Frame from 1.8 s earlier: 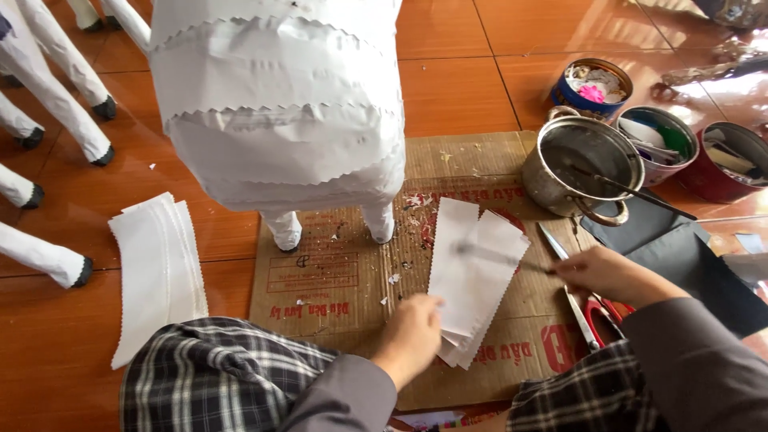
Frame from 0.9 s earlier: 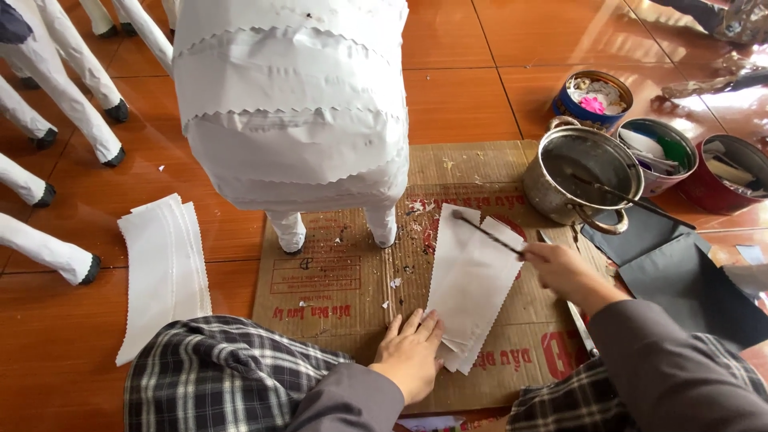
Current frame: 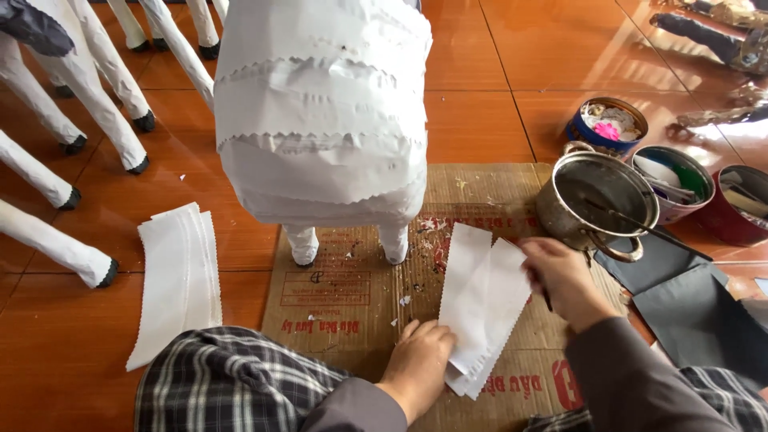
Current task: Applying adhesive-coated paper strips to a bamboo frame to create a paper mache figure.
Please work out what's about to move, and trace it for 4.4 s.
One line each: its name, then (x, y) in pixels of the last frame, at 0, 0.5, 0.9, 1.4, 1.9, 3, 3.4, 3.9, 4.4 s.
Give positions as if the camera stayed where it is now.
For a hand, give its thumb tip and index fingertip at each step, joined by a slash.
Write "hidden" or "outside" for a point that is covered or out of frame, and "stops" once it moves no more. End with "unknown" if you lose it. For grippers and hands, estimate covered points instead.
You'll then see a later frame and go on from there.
long thin glue brush: (542, 288) (632, 231) stops
white serrated paper strip: (467, 294) (471, 242) (505, 203) (504, 195) outside outside outside outside outside
left hand: (439, 355)/(452, 346) (469, 259)/(470, 260) (496, 213)/(496, 212) (458, 210)/(444, 214) outside outside (154, 7)/outside (194, 40)/(201, 7) (211, 58)/(217, 22)
right hand: (531, 247)/(523, 247) (574, 262)/(566, 253) (529, 246)/(513, 247) (546, 215)/(540, 199) outside outside (445, 16)/outside (427, 48)/(406, 22) (417, 45)/(397, 12)

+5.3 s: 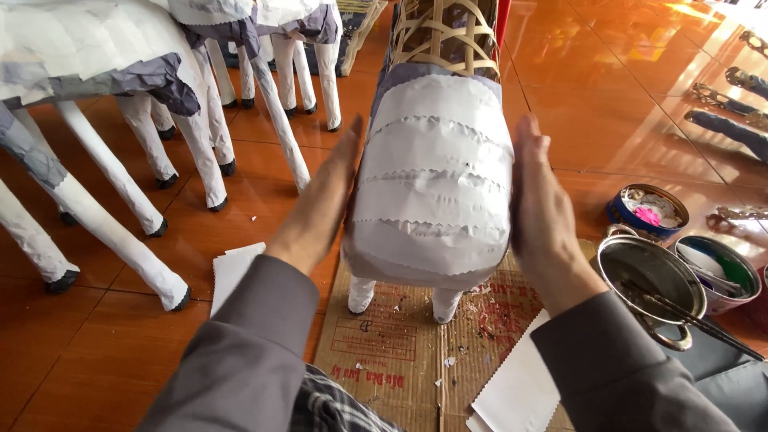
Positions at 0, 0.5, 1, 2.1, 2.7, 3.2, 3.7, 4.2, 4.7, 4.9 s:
long thin glue brush: (678, 314) (678, 314) (685, 315) (630, 334) outside outside (568, 355) (554, 417) (647, 344) (667, 306)
white serrated paper strip: (521, 384) (521, 384) (521, 384) (521, 384) (521, 384) (521, 384) (521, 384) (521, 384) (549, 387) (552, 366)
left hand: (354, 132)/(358, 115) (361, 172)/(359, 149) (447, 391)/(454, 385) outside/(494, 426) (459, 409)/(468, 390) outside/(493, 424) outside/(495, 427) outside/(492, 424) outside (531, 390)/(527, 389)
right hand: (542, 140)/(526, 118) (505, 175)/(492, 150) (707, 348)/(705, 344) (677, 388)/(657, 371) outside outside (600, 400)/(592, 399) outside (641, 364)/(636, 348) (690, 337)/(680, 316)

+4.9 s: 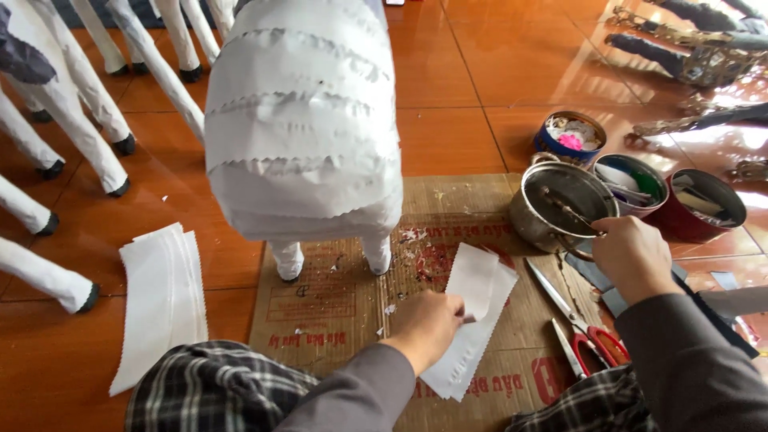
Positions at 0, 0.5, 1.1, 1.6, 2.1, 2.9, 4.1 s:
white serrated paper strip: (472, 288) (483, 275) (479, 298) (549, 177) (470, 87) outside outside
left hand: (459, 317)/(457, 317) (473, 298)/(478, 299) (468, 279)/(466, 285) (531, 168)/(526, 178) (390, 22)/(392, 30) outside outside/(222, 9)
right hand: (601, 244)/(593, 227) (494, 308)/(493, 302) (479, 358)/(477, 320) (532, 225)/(514, 232) (522, 130)/(516, 121) outside (389, 33)/(380, 59)

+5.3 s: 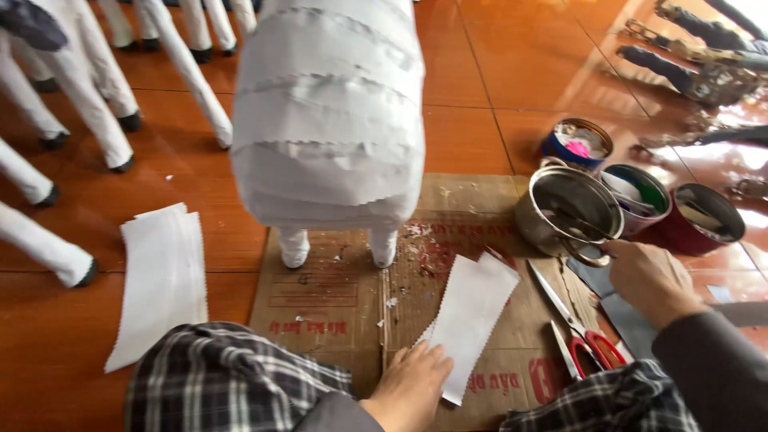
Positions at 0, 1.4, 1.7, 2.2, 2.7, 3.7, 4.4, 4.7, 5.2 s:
long thin glue brush: (582, 232) (490, 351) (506, 371) (509, 280) (514, 297) (609, 240) stops
white serrated paper strip: (468, 324) (468, 324) (468, 324) (468, 324) (468, 324) (461, 306) (452, 327) (453, 326) (476, 289)
paper-covered bamboo horse figure: (329, 114) (329, 114) (329, 114) (329, 114) (329, 114) (329, 114) (323, 110) (324, 112) (306, 159)
left hand: (440, 388)/(449, 364) (409, 349)/(425, 329) (421, 395)/(439, 364) (428, 415)/(435, 366) (427, 414)/(432, 368) (439, 347)/(437, 348) (433, 353)/(437, 359) (434, 354)/(436, 360) (447, 347)/(441, 346)
right hand: (616, 267)/(602, 253) (544, 354)/(534, 356) (555, 363)/(546, 369) (550, 305)/(538, 303) (558, 320)/(551, 331) (612, 241)/(580, 226) (372, 246)/(374, 210) (382, 238)/(386, 221) (399, 279)/(399, 241)

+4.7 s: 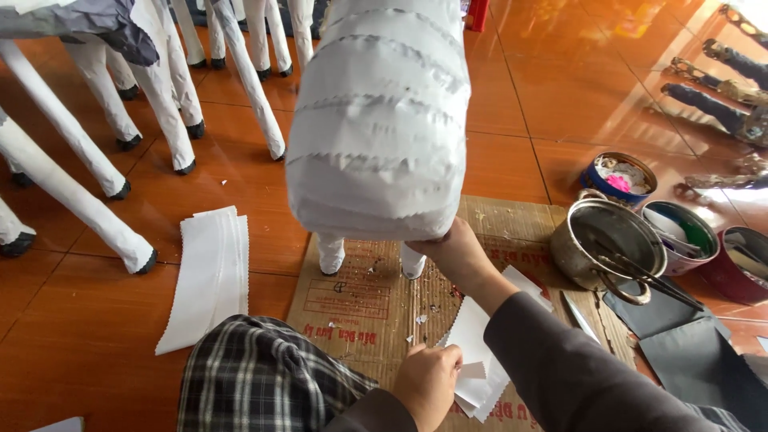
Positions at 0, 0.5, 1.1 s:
white serrated paper strip: (472, 342) (499, 309) (606, 296)
paper-covered bamboo horse figure: (378, 122) (364, 163) (380, 160)
left hand: (454, 366)/(455, 372) (467, 360)/(461, 359) (613, 303)/(627, 287)
right hand: (413, 246)/(418, 230) (430, 286)/(432, 250) (651, 328)/(644, 316)

